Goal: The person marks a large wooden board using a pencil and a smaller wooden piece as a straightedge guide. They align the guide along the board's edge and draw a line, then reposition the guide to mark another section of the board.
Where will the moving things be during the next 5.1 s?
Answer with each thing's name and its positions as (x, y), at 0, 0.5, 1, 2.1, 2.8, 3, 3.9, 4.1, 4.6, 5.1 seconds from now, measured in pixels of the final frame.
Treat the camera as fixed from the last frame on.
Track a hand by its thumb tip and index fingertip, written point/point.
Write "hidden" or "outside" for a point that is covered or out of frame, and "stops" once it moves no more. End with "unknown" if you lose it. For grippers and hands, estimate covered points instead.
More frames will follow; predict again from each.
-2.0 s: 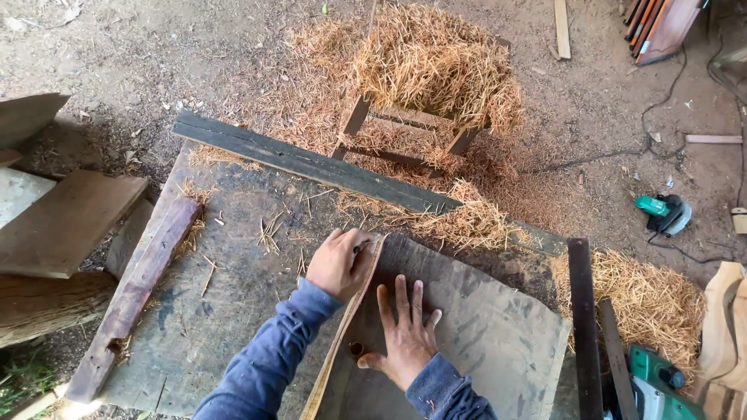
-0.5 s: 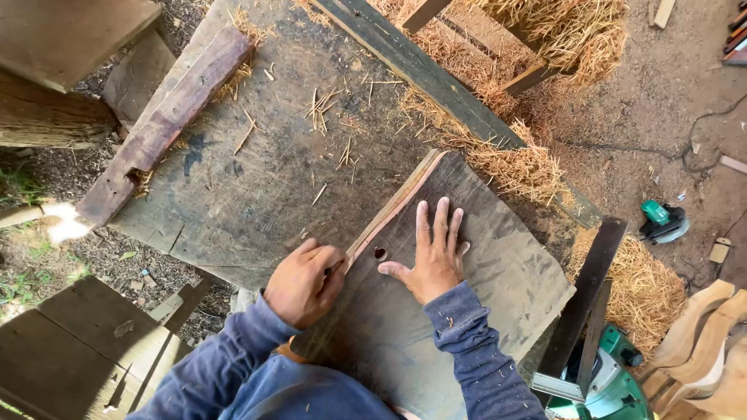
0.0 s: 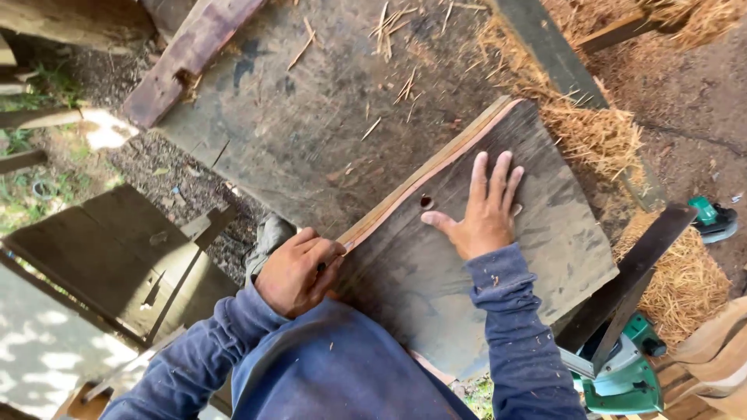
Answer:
dark plywood template with hole: (479, 239) (467, 235) (468, 249) (488, 243) (475, 248) (479, 242) (458, 267) (453, 255) (457, 232) (479, 219)
short dark pencil: (324, 266) (300, 295) (301, 291) hidden hidden (303, 280) (298, 229) (297, 193) (276, 189) (309, 236)
left hand: (338, 266)/(341, 256) (311, 292)/(315, 279) (316, 288)/(322, 274) (472, 146)/(468, 140) (330, 281)/(323, 275) (320, 279)/(308, 279) (307, 253)/(305, 221) (310, 215)/(291, 196) (294, 207)/(275, 204) (328, 245)/(314, 244)
right hand: (422, 221)/(485, 155) (425, 219)/(485, 152) (422, 216)/(487, 151) (424, 214)/(493, 150) (423, 214)/(489, 145) (424, 210)/(489, 143) (384, 352)/(443, 361) (375, 350)/(423, 351) (423, 341)/(472, 338) (481, 304)/(511, 309)

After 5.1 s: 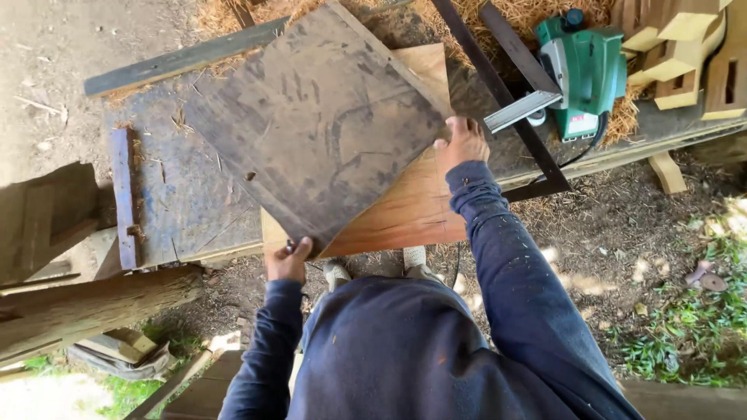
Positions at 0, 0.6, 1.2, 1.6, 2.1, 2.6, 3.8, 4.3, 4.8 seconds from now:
dark plywood template with hole: (317, 126) (305, 177) (309, 164) (306, 156) (309, 159) stops
short dark pencil: (288, 247) (168, 247) (194, 222) (217, 256) (227, 266) (235, 262) (223, 268) stops
left hand: (304, 240)/(305, 249) (183, 240)/(169, 240) (211, 224)/(199, 231) (233, 251)/(231, 252) (241, 259)/(234, 252) (247, 258)/(234, 250) (238, 260)/(230, 252) stops
right hand: (437, 143)/(446, 116) (361, 312)/(385, 244) (381, 271)/(397, 234) (412, 235)/(420, 211) (424, 231)/(429, 209) (427, 232)/(434, 211) (417, 233)/(425, 210) stops

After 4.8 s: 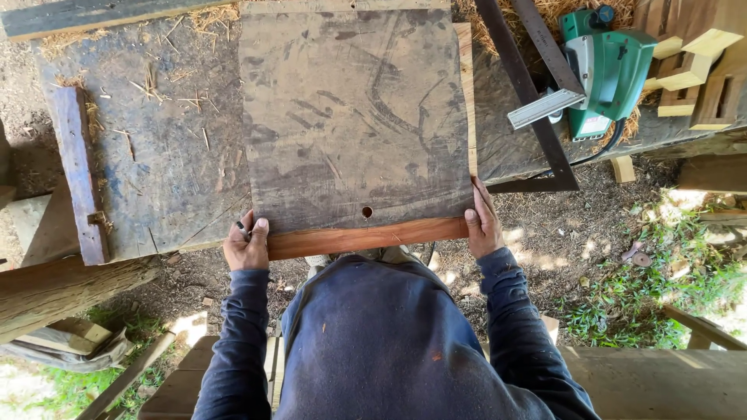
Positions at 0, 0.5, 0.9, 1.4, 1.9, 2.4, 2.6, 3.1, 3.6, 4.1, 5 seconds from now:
dark plywood template with hole: (356, 114) (349, 117) (349, 113) (341, 113) (350, 113) (347, 114) (345, 114) (346, 114) (340, 119) stops
short dark pencil: (243, 230) (248, 241) (238, 245) (234, 240) (241, 232) (240, 234) (238, 235) (239, 241) (238, 248) stops
left hand: (263, 221)/(251, 209) (272, 244)/(249, 215) (261, 240)/(251, 222) (253, 231)/(248, 221) (260, 223)/(254, 211) (259, 225)/(254, 214) (256, 226)/(251, 215) (256, 232)/(252, 220) (255, 238)/(248, 228) stops

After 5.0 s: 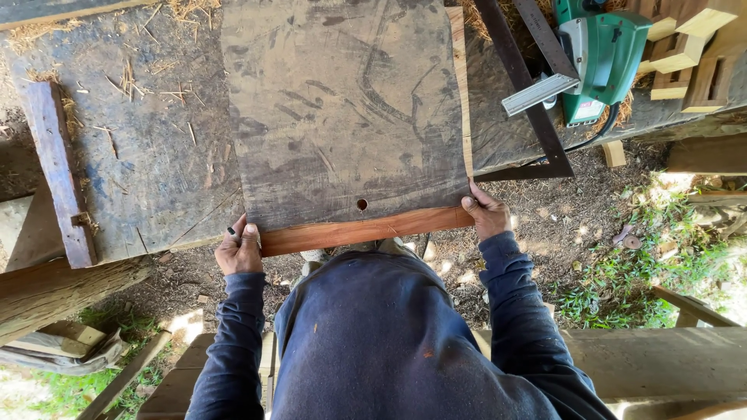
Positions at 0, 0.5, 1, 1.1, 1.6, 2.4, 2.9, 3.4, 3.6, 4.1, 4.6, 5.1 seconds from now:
short dark pencil: (235, 234) (234, 229) (231, 228) (229, 225) (226, 227) (223, 231) (227, 232) (225, 235) (225, 232) (224, 231) stops
left hand: (251, 224)/(245, 213) (252, 219)/(243, 208) (250, 219)/(247, 207) (248, 218)/(243, 207) (245, 219)/(239, 206) (240, 223)/(237, 210) (244, 224)/(240, 211) (242, 226)/(238, 212) (242, 223)/(238, 209) (241, 222)/(235, 210) stops
right hand: (463, 200)/(470, 181) (464, 201)/(471, 182) (459, 206)/(473, 183) (459, 208)/(472, 184) (461, 212)/(471, 189) (453, 208)/(463, 186) stops

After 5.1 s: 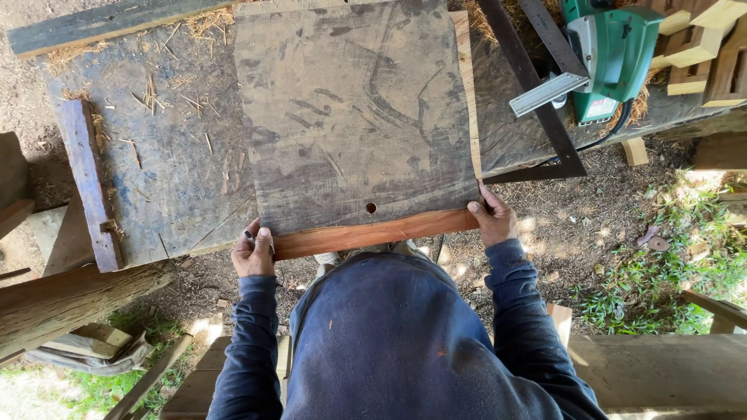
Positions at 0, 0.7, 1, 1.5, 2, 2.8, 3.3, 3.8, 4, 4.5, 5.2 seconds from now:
dark plywood template with hole: (355, 111) (351, 93) (353, 98) (325, 75) (324, 103) (324, 112) (330, 118) (347, 111) (350, 108) (349, 108) (345, 104)
large light orange wooden board: (373, 232) (345, 199) (324, 172) (474, 101) stops
short dark pencil: (250, 237) (218, 145) (225, 132) (342, 214) (382, 216) (431, 217) (425, 225) hidden hidden hidden hidden
left hand: (264, 229)/(258, 219) (229, 150)/(218, 138) (235, 129)/(224, 112) (361, 208)/(346, 222) (400, 207)/(386, 218) (438, 204)/(426, 207) (424, 205)/(413, 215) (444, 209)/(412, 219) (447, 222)/(409, 218) (441, 224)/(404, 216) (438, 224)/(402, 216)
right hand: (469, 205)/(478, 182) (426, 228)/(435, 198) (414, 223)/(448, 169) (458, 174)/(494, 134) (463, 207)/(467, 163) (404, 9)/outside (425, 4)/outside (451, 10)/(440, 1) (450, 8)/(439, 1) (450, 10)/(438, 0) (446, 9)/outside

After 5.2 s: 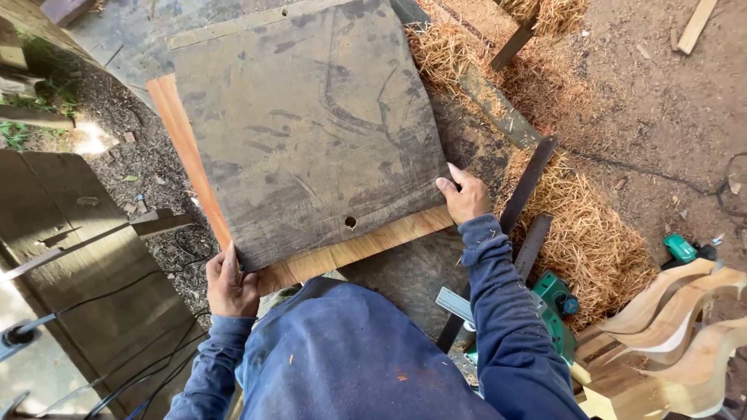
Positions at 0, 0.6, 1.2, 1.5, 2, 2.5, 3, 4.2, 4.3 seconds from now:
dark plywood template with hole: (309, 128) (306, 130) (308, 132) (319, 128) (323, 129) (291, 143) (297, 141) (319, 135) (318, 136)
left hand: (250, 278)/(233, 242) (251, 283)/(235, 249) (259, 278)/(241, 248) (254, 277)/(238, 245) (252, 279)/(245, 245) (253, 290)/(230, 262) (249, 284)/(232, 257) (249, 281)/(237, 249) (248, 282)/(236, 250)

